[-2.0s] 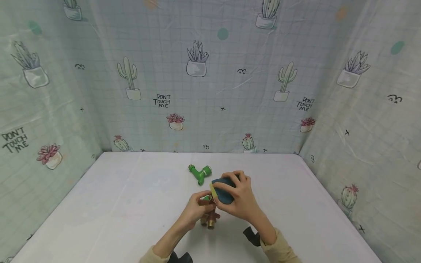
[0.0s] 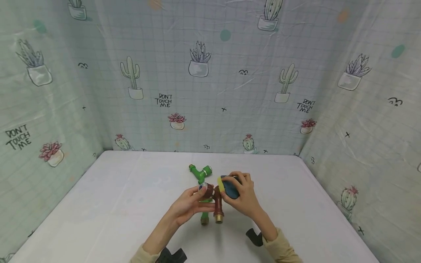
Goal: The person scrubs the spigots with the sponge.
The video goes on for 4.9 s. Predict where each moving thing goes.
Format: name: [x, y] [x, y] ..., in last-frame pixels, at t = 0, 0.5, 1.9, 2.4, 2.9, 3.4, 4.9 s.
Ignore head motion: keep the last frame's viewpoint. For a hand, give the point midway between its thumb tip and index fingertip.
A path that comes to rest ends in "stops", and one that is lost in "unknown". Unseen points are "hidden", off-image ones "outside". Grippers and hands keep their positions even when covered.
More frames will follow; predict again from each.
brown spigot: [216, 199] [210, 184] [207, 185] [206, 184] [213, 196] [209, 207] [191, 195]
blue and yellow sponge: [229, 187] [228, 197] [235, 196] [236, 191] [238, 192] [235, 196] [238, 203]
left hand: [208, 188] [201, 181] [203, 187] [201, 184] [205, 195] [204, 200] [186, 184]
right hand: [220, 188] [218, 198] [224, 199] [226, 193] [228, 193] [226, 198] [226, 206]

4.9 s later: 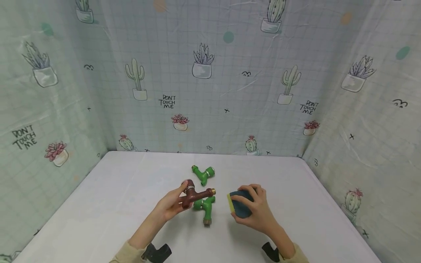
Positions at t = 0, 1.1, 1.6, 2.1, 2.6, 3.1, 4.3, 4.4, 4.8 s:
brown spigot: [194, 195] [176, 186] [175, 189] stops
green spigot: [207, 207] [207, 207] [207, 207] [207, 207] [207, 207] [207, 201] [223, 207] [222, 208] [219, 209]
blue and yellow sponge: [240, 204] [246, 202] [245, 202] [247, 202] [248, 203] [247, 204] [238, 202] [237, 202] [232, 207]
left hand: [189, 184] [173, 177] [171, 179] [166, 178] [198, 192] [208, 206] [219, 200] [218, 199] [216, 191]

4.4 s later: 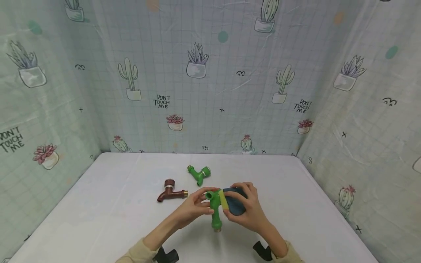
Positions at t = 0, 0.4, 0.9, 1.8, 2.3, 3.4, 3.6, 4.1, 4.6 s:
green spigot: [215, 205] [213, 206] [211, 206] [202, 208] [203, 209] [203, 209] [202, 209] [201, 205] [205, 206]
blue and yellow sponge: [233, 201] [228, 206] [222, 213] [215, 217] [221, 211] [229, 203] [224, 209] [214, 217] [230, 201]
left hand: [214, 198] [212, 191] [208, 197] [200, 200] [202, 199] [198, 198] [199, 198] [202, 198] [199, 196]
right hand: [222, 203] [217, 208] [210, 218] [203, 222] [208, 216] [214, 209] [210, 215] [202, 226] [218, 204]

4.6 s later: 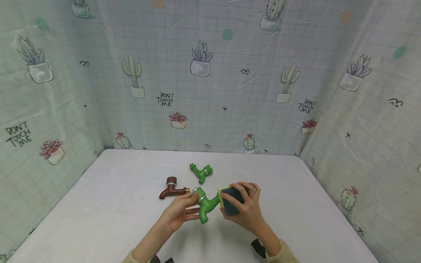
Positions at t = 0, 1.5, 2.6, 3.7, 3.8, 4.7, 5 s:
green spigot: [207, 205] [205, 206] [207, 207] [217, 198] [219, 197] [218, 213] [216, 214]
blue and yellow sponge: [231, 200] [219, 215] [239, 200] [226, 223] [225, 225] [234, 196] [230, 205]
left hand: [200, 194] [203, 196] [200, 193] [209, 190] [209, 188] [213, 205] [210, 201]
right hand: [219, 203] [206, 224] [228, 202] [215, 227] [214, 228] [222, 198] [217, 206]

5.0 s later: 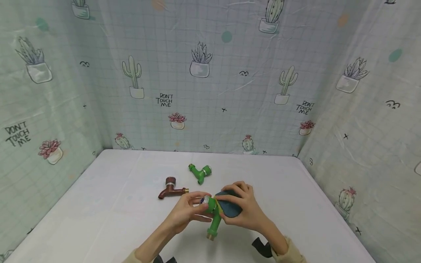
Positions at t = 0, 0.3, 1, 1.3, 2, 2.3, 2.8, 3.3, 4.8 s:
green spigot: [215, 213] [216, 206] [212, 210] [214, 205] [211, 205] [210, 203] [209, 207] [215, 216] [206, 200]
blue and yellow sponge: [228, 204] [233, 196] [227, 213] [237, 199] [237, 197] [228, 205] [225, 213] [229, 202] [231, 192]
left hand: [209, 200] [206, 195] [206, 196] [204, 196] [201, 195] [199, 192] [201, 196] [208, 210] [206, 202]
right hand: [216, 205] [220, 198] [215, 220] [224, 202] [224, 197] [217, 207] [212, 214] [218, 207] [222, 190]

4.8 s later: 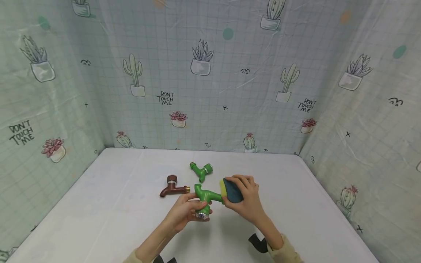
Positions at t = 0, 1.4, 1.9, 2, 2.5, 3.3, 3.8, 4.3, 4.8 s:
green spigot: [207, 198] [206, 190] [211, 200] [213, 200] [211, 211] [206, 207] [202, 198] [210, 206] [207, 203]
blue and yellow sponge: [232, 190] [236, 201] [244, 197] [246, 196] [241, 200] [239, 205] [240, 209] [236, 204] [246, 202]
left hand: [207, 200] [196, 187] [207, 195] [208, 199] [208, 211] [203, 193] [195, 183] [208, 200] [204, 194]
right hand: [223, 189] [228, 200] [237, 194] [238, 193] [233, 199] [228, 204] [229, 209] [227, 203] [236, 202]

